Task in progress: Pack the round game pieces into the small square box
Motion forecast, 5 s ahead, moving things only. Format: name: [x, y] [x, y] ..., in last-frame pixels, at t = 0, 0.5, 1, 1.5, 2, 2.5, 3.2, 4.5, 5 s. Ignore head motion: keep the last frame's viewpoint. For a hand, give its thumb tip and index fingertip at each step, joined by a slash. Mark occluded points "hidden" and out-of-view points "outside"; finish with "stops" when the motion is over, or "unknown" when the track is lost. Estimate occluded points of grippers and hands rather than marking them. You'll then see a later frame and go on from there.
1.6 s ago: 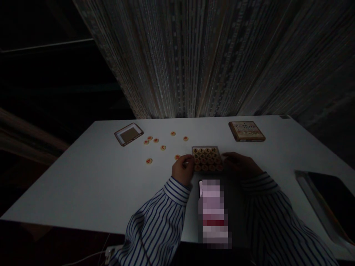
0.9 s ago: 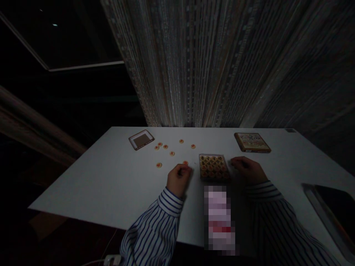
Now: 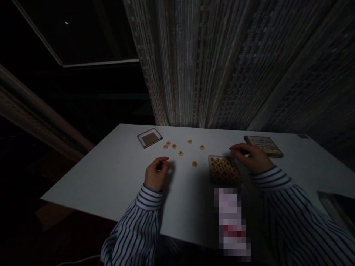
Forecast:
round wooden game piece: [165, 147] [165, 147] [165, 147] [165, 148] [165, 147] [164, 142] [174, 146] [214, 159] [221, 162]
left hand: [169, 163]/[169, 159] [159, 156]/[159, 154] [162, 151]/[161, 146] [166, 149]/[165, 146] [166, 147]/[166, 148] [165, 144]/[164, 140] [175, 148]/[174, 143] [216, 164]/[214, 157] [222, 166]/[222, 159]
right hand: [232, 152]/[229, 151] [206, 147]/[203, 147] [183, 146]/[180, 147] [178, 147]/[175, 147] [179, 148]/[176, 147] [178, 148]/[175, 146] [189, 146]/[186, 144] [226, 160]/[220, 158] [235, 163]/[233, 164]

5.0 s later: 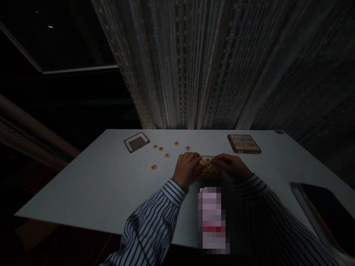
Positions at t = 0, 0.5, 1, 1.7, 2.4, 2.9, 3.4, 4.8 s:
left hand: [202, 166]/[203, 159] [207, 166]/[208, 162] [208, 170]/[209, 164] [205, 162]/[208, 161] [193, 160]/[194, 160] stops

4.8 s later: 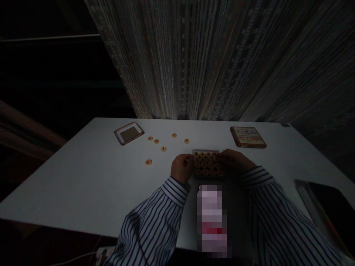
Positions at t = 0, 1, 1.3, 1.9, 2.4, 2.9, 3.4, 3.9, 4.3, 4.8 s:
right hand: [217, 159]/[214, 158] [219, 160]/[215, 158] [218, 160]/[215, 158] [219, 160]/[215, 157] [226, 161]/[220, 157] [223, 163]/[217, 156] [222, 163]/[216, 156] [225, 161]/[219, 155] stops

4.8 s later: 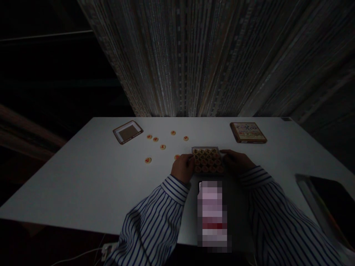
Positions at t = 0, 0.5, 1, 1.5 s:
left hand: [192, 159]/[193, 156] [184, 167]/[186, 165] [185, 170]/[186, 168] [173, 175]/[176, 174]
right hand: [225, 158]/[219, 152] [225, 158]/[219, 152] [225, 156]/[220, 152] [212, 151]/[211, 153]

